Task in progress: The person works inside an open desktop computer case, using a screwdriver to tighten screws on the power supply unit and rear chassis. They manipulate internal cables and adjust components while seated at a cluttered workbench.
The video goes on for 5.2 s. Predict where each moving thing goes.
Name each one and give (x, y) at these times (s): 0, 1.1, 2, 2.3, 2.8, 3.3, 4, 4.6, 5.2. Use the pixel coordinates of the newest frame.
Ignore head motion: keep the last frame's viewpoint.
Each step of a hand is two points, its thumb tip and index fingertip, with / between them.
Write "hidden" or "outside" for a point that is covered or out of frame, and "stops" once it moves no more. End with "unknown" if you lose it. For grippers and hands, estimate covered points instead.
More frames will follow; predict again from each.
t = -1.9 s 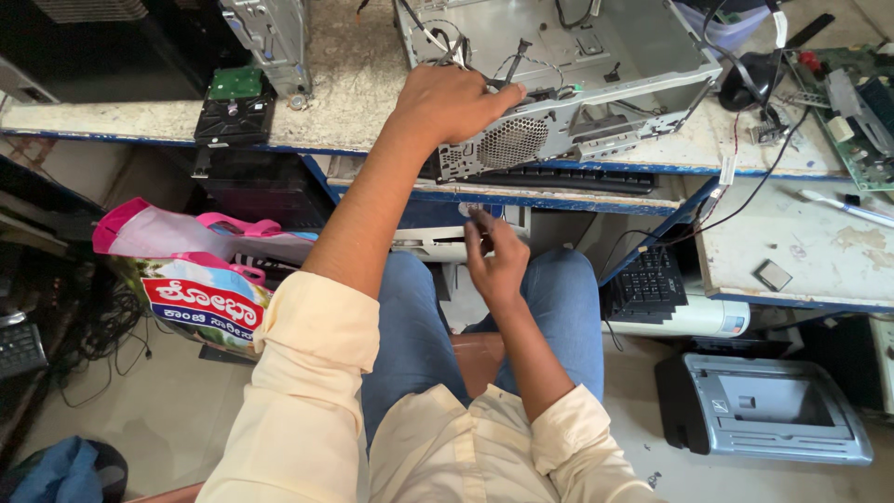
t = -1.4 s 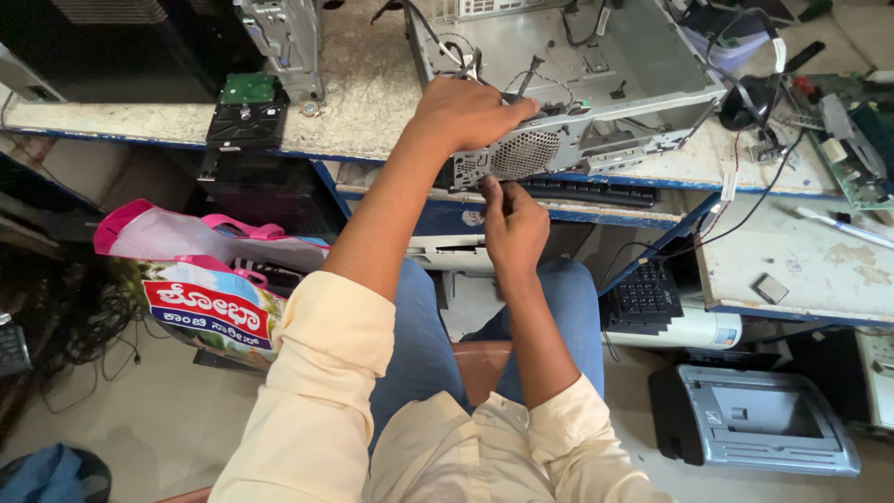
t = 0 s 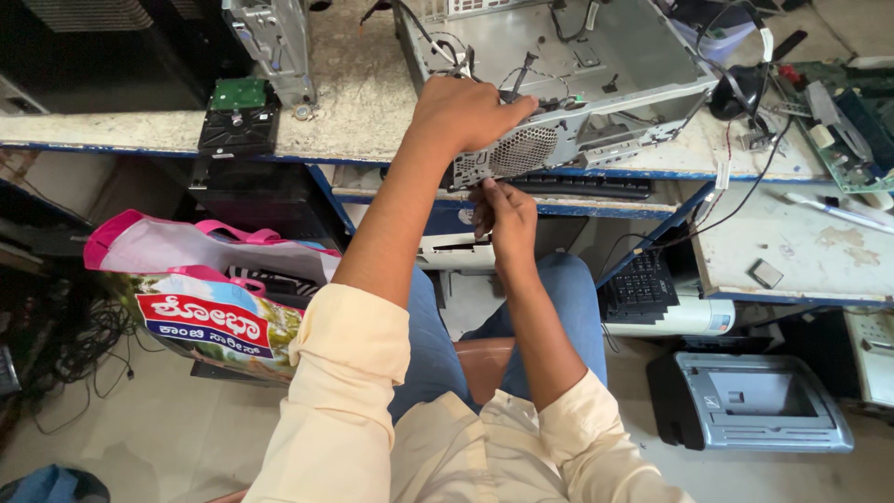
left hand: (530, 102)/(478, 129) (533, 104)/(478, 127) (551, 143)/(474, 129) (549, 140)/(475, 131) (549, 141)/(480, 121) (547, 133)/(476, 127) stops
right hand: (491, 183)/(475, 204) (491, 179)/(477, 200) (492, 187)/(487, 208) (492, 187)/(486, 205) (492, 193)/(505, 211) (493, 185)/(506, 208) (509, 195)/(498, 217) (496, 181)/(490, 194) (497, 186)/(497, 208)

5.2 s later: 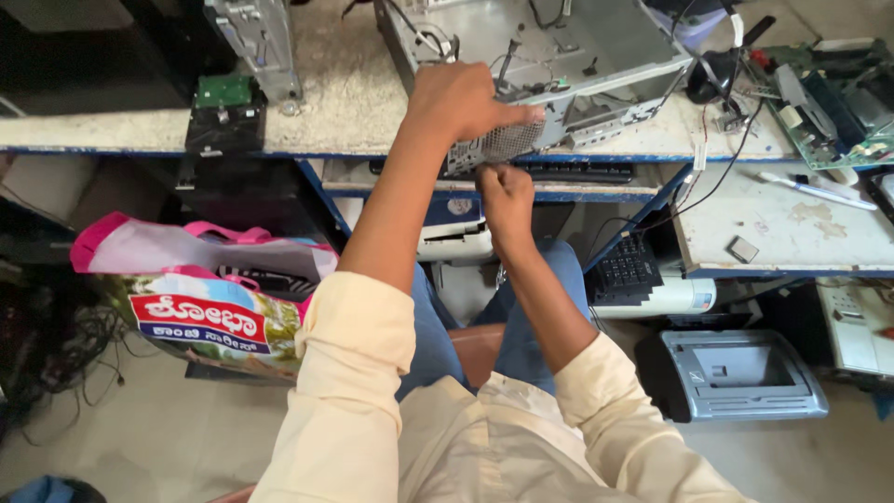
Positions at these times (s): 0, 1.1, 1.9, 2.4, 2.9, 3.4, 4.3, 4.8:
right hand: (485, 178)/(486, 200) (487, 182)/(495, 204) (478, 173)/(480, 190) (483, 176)/(482, 198) (484, 178)/(485, 200) (487, 182)/(487, 205) (485, 172)/(475, 184) (488, 174)/(483, 194)

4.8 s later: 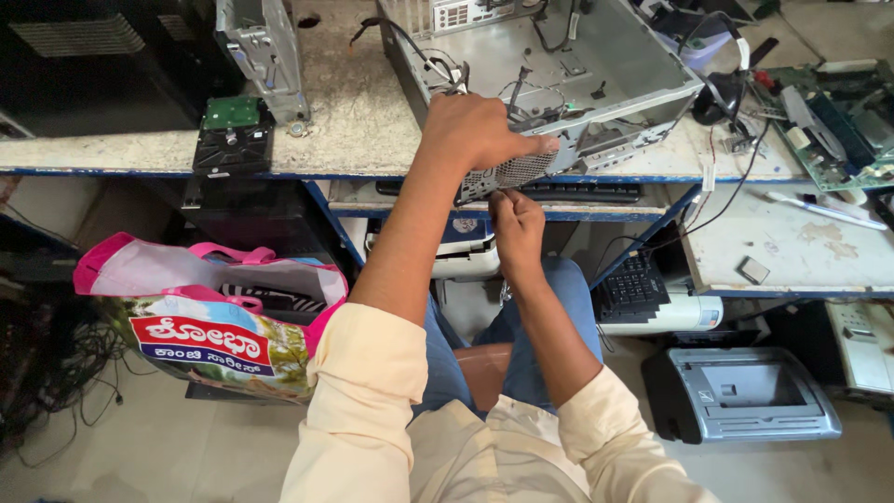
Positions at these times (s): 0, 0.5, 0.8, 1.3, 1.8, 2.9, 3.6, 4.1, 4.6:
open grey metal computer case: (545, 92) (541, 93) (540, 90) (537, 86) (538, 91) (545, 60) (542, 65) stops
left hand: (556, 150)/(486, 140) (553, 149)/(482, 141) (557, 151)/(497, 124) (510, 80)/(513, 117) (508, 64)/(497, 126) (485, 158)/(492, 138) (485, 156)/(493, 136) (488, 159)/(490, 143) (486, 165)/(481, 142)
right hand: (497, 192)/(492, 212) (498, 198)/(494, 218) (504, 205)/(499, 220) (542, 180)/(539, 192) (564, 134)/(572, 155) (524, 65)/(531, 67) (523, 68)/(532, 72) (552, 38)/(550, 61) (570, 34)/(561, 58)

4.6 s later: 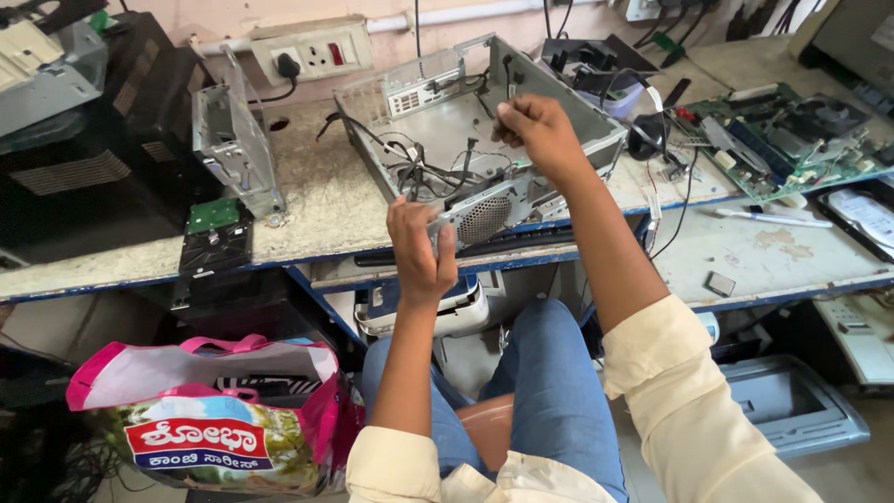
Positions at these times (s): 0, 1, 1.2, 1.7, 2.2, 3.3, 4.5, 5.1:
open grey metal computer case: (475, 137) (470, 143) (484, 147) (470, 170) (457, 171) (465, 159) (468, 136) (447, 143)
left hand: (449, 227)/(440, 208) (446, 228)/(435, 215) (435, 223)/(431, 212) (451, 268)/(465, 250) (662, 133)/(645, 103) (539, 202)/(510, 170) (507, 183)/(481, 177) (475, 194)/(451, 186)
right hand: (503, 108)/(500, 127) (558, 148)/(571, 138) (560, 170)/(573, 163) (527, 190)/(540, 183) (523, 190)/(535, 183) (536, 190)/(539, 173) (655, 228)/(686, 183) (666, 212)/(673, 203)

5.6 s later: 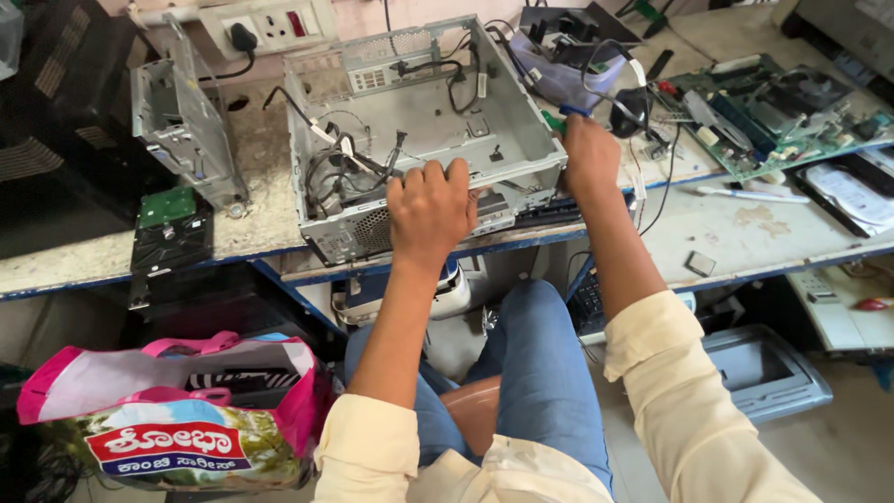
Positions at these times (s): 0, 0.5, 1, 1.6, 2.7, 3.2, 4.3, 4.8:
open grey metal computer case: (423, 140) (424, 143) (429, 138) (430, 141) (424, 141) (424, 149) (441, 137) (440, 136)
green-handled screwdriver: (550, 120) (550, 264) (531, 272) (530, 274) (539, 274) (577, 258) stops
left hand: (475, 183)/(449, 181) (482, 185)/(456, 183) (484, 183)/(458, 182) (487, 185)/(460, 184) (489, 183)/(461, 181) (502, 185)/(462, 187) (506, 173)/(474, 176) (506, 174)/(476, 174)
right hand: (552, 132)/(568, 129) (550, 288)/(552, 269) (531, 294)/(529, 275) (533, 293)/(530, 277) (548, 279)/(539, 258) (567, 276)/(574, 265) (568, 268)/(579, 255) (570, 265)/(595, 246)

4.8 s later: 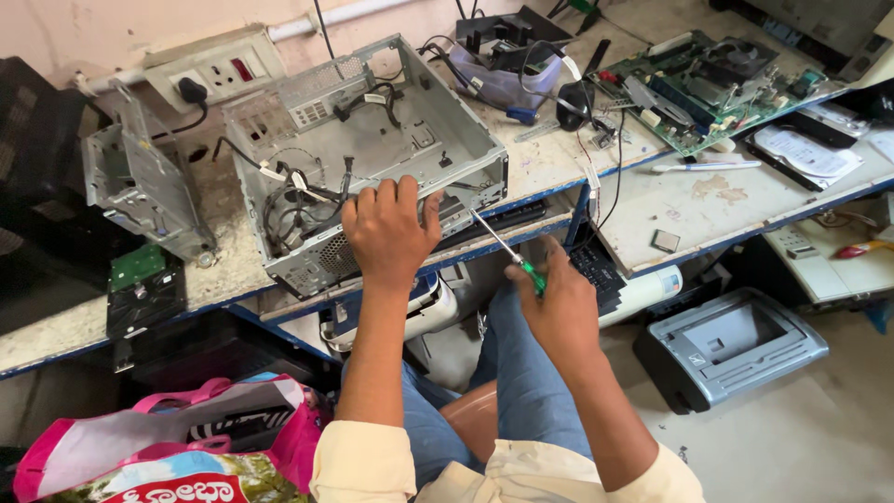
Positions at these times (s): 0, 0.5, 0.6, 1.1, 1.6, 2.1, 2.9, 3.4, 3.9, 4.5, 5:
green-handled screwdriver: (518, 260) (516, 258) (514, 258) (510, 257) (507, 259) (507, 267) (521, 260) (516, 116) (516, 119) (521, 114) (523, 113)
left hand: (437, 189)/(408, 194) (464, 227)/(466, 208) (463, 225)/(466, 207) (465, 224)/(463, 206) (469, 226)/(467, 210) (464, 224)/(462, 209) (467, 222)/(464, 213) (464, 220)/(459, 212) (465, 221)/(458, 219) (472, 217)/(463, 214) (468, 218)/(464, 208)
right hand: (520, 265)/(541, 241) (513, 267)/(534, 238) (508, 271)/(541, 233) (512, 268)/(526, 244) (514, 265)/(526, 244) (508, 270)/(527, 241) (517, 268)/(531, 255) (519, 124)/(524, 127) (516, 122)/(525, 138) (524, 119)/(533, 133) (525, 117)/(529, 128)

